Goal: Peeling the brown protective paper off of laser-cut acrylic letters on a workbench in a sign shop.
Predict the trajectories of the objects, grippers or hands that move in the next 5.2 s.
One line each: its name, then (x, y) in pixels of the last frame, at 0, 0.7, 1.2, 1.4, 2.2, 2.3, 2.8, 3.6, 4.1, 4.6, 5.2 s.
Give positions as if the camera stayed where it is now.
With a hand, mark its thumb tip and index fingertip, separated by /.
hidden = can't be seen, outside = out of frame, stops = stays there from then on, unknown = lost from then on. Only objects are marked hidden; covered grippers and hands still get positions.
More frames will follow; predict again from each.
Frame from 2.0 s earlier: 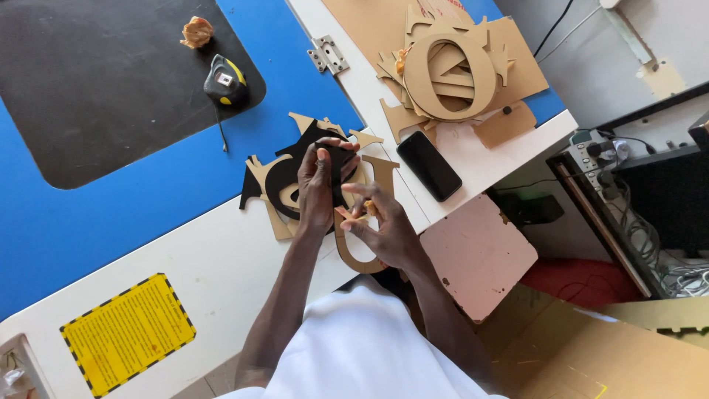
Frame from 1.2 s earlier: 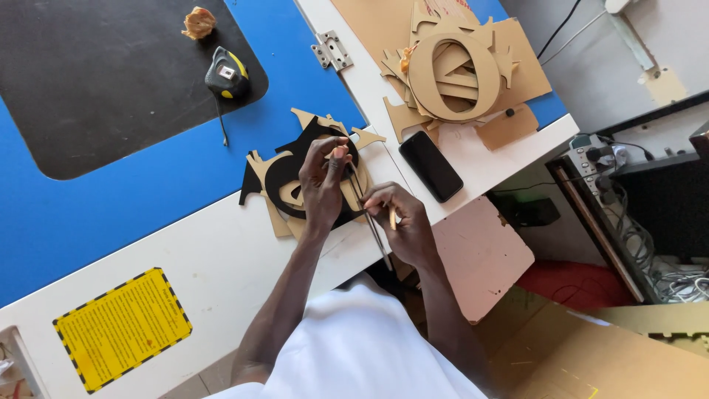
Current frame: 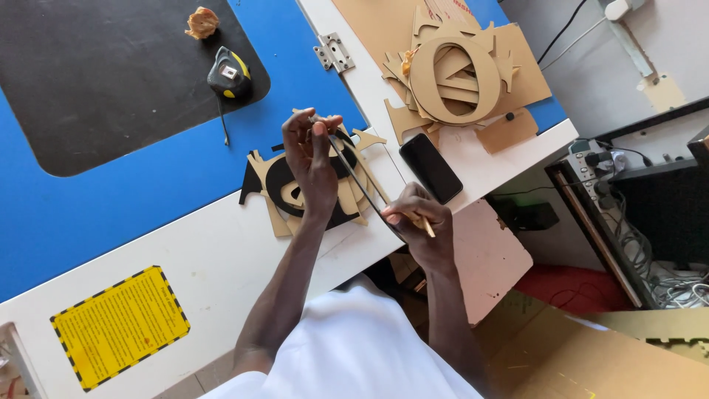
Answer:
black acrylic letter U: (360, 183) (405, 146) (372, 146) (380, 159) (371, 154) (361, 156) (366, 165) (370, 161) (375, 161) (377, 162) (363, 161)
crumpled brown protective paper: (423, 223) (436, 195) (377, 192) (370, 196) (390, 190) (380, 196) (393, 199) (391, 194) (391, 202) (393, 203) (385, 210)
left hand: (317, 125)/(313, 108) (371, 200)/(379, 163) (319, 153)/(353, 157) (340, 152)/(371, 155) (319, 160)/(371, 135) (309, 149)/(357, 130) (324, 160)/(366, 153) (344, 169)/(380, 154) (349, 176)/(380, 148) (363, 180)/(389, 155) (327, 157)/(368, 141)
right hand: (386, 216)/(385, 211) (428, 169)/(421, 171) (359, 209)/(369, 179) (352, 192)/(351, 182) (383, 186)/(386, 189) (385, 192)/(389, 190) (370, 168)/(366, 157) (380, 169)/(377, 166) (379, 168)/(370, 162) (385, 171)/(381, 167) (374, 202)/(376, 202)

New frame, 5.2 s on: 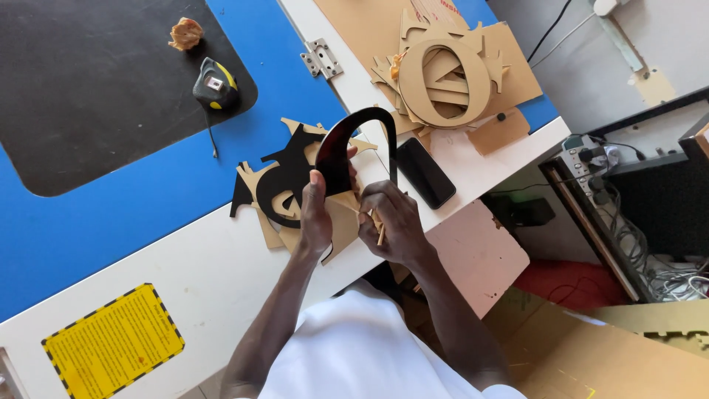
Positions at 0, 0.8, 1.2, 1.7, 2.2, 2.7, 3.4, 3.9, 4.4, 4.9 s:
black acrylic letter U: (349, 172) (341, 167) (325, 165) (328, 168) (301, 156) (301, 153) (277, 144) (276, 134) (267, 133) (270, 137)
crumpled brown protective paper: (373, 221) (362, 214) (352, 220) (361, 225) (399, 222) (396, 211) (344, 245) (357, 251) stops
left hand: (312, 169)/(353, 151) (292, 153)/(335, 137) (271, 152)/(318, 140) (273, 156)/(312, 137) (239, 149)/(282, 126) (234, 147)/(280, 121) (224, 175)/(243, 120) (269, 198)/(281, 139) (309, 230)/(270, 158) (311, 241)/(288, 191)
right hand: (362, 213)/(363, 212) (358, 206)/(351, 209) (376, 209)/(364, 211) (393, 199)/(381, 206) (378, 203)/(378, 208) (396, 184)/(395, 181) (323, 235)/(320, 223) (335, 240)/(336, 227) (336, 240)/(338, 229) (334, 241)/(333, 233)

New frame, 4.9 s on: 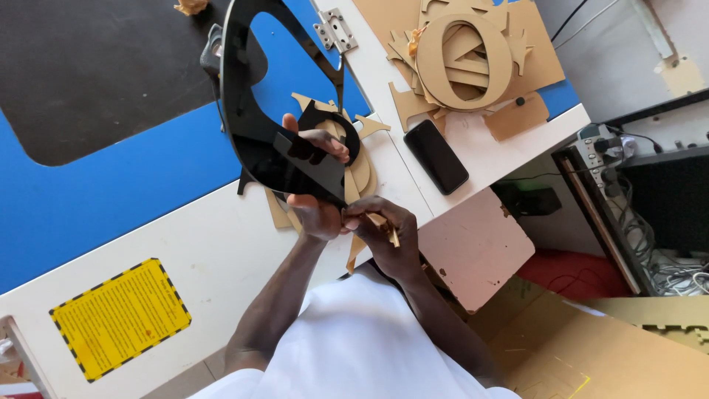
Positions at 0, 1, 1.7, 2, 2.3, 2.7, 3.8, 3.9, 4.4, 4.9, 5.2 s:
black acrylic letter U: (282, 111) (282, 115) (302, 115) (342, 122) stops
black acrylic letter O: (464, 61) (464, 61) (464, 61) (464, 61) (464, 61) (464, 61) (534, 82) (529, 94) (498, 139) (472, 155) (469, 167)
crumpled brown protective paper: (371, 231) (362, 224) (415, 211) (416, 207) (364, 168) (441, 182) outside stops
brown protective paper with red print: hidden hidden hidden hidden hidden hidden (535, 75) (518, 86) (499, 112) (478, 113) (466, 122)
left hand: (321, 220)/(299, 168) (323, 191)/(287, 129) (273, 148)/(291, 115) (326, 179)/(291, 143) (379, 178)/(380, 144) (435, 163)/(437, 126) (502, 89)/(488, 13) (498, 115)/(510, 48) (469, 143)/(463, 164) (442, 143)/(457, 149) (432, 144)/(440, 145)
right hand: (349, 221)/(348, 213) (349, 213)/(344, 209) (411, 193)/(417, 190) (427, 183)/(423, 177) (392, 168)/(380, 159) (456, 166)/(460, 157) (598, 67)/(579, 68) (602, 67)/(575, 79) (534, 117)/(545, 95) (525, 123)/(522, 114) (492, 143)/(492, 136)

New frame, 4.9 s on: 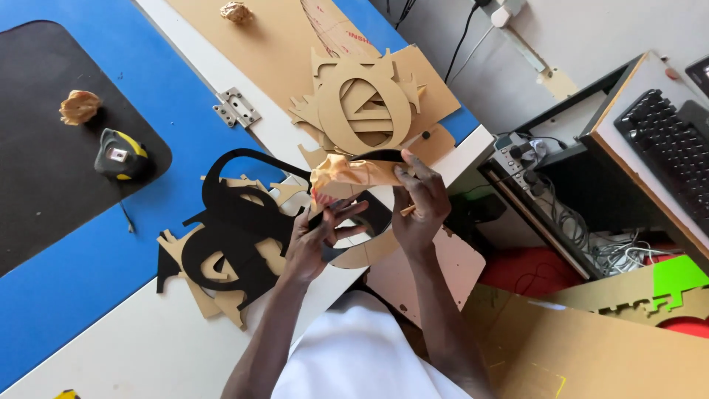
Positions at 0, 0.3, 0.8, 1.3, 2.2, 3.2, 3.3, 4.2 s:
black acrylic letter O: (363, 211) (364, 222) (396, 238) (365, 212) (275, 242) (293, 248) (294, 248) (294, 239)
brown protective paper with red print: (352, 175) (342, 187) (386, 225) (414, 257) (360, 282) (363, 264) (364, 264) (371, 261)
left hand: (328, 209)/(345, 210) (321, 210)/(331, 208) (360, 226)/(366, 220) (336, 212)/(346, 203) (282, 194)/(298, 148) (313, 200)/(365, 180) (315, 200)/(365, 180) (317, 195)/(372, 181)
right hand: (397, 177)/(391, 169) (371, 201)/(369, 195) (422, 235)/(415, 234) (416, 242)/(427, 239) (338, 251)/(337, 251) (340, 235)/(333, 235) (342, 236)/(335, 236) (350, 236)/(344, 236)

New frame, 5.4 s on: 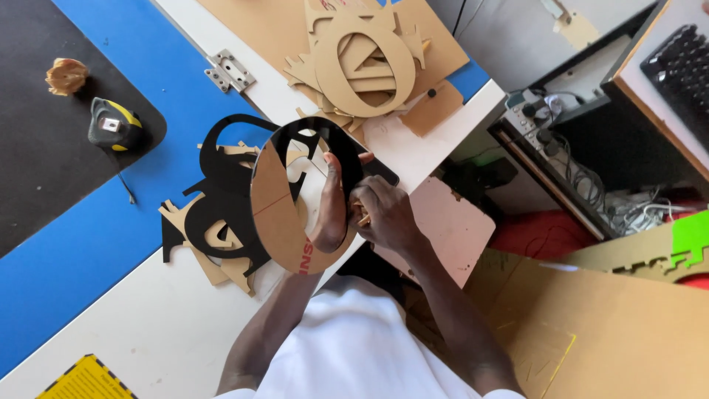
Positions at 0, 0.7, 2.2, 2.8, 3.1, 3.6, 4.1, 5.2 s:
black acrylic letter O: (307, 195) (299, 220) (275, 221) (277, 221) (279, 218) (293, 212) (287, 222) (291, 222)
brown protective paper with red print: (362, 216) (386, 226) (368, 223) (376, 226) (385, 232) (376, 226) (382, 234) (376, 230)
left hand: (327, 155)/(370, 154) (349, 148)/(370, 163) (309, 167)/(336, 123) (318, 171)/(353, 128) (320, 166)/(354, 126) (331, 166)/(361, 137) (318, 166)/(356, 150) (299, 159)/(287, 117)
right hand: (350, 204)/(354, 200) (364, 209)/(359, 212) (349, 197)/(343, 191) (356, 202)/(348, 202) (360, 208)/(352, 208) (363, 210)/(356, 203) (366, 220)/(365, 227) (370, 201)/(370, 200)

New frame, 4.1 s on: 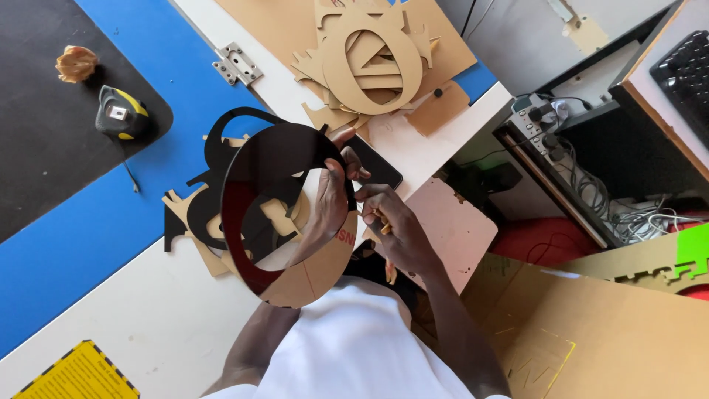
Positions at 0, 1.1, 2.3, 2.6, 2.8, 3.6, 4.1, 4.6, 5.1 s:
black acrylic letter O: (289, 214) (293, 214) (283, 203) (269, 196) (261, 193) (216, 186) (261, 167) (245, 178) (243, 173)
brown protective paper with red print: (384, 229) (378, 225) (369, 213) (367, 215) (359, 214) (396, 224) (334, 209) (337, 219) (332, 209)
left hand: (322, 158)/(361, 144) (303, 151)/(292, 109) (321, 147)/(330, 128) (300, 136)/(302, 115) (281, 131)/(279, 111) (217, 134)/(207, 120) (272, 137)/(286, 118) (276, 129)/(297, 118) (272, 121)/(299, 113)
right hand: (369, 215)/(367, 222) (373, 196)/(373, 194) (365, 203)/(364, 197) (366, 205)/(365, 203) (366, 210)/(364, 206) (394, 204)/(385, 182) (315, 197)/(311, 185) (329, 208)/(320, 167) (330, 209)/(319, 156)

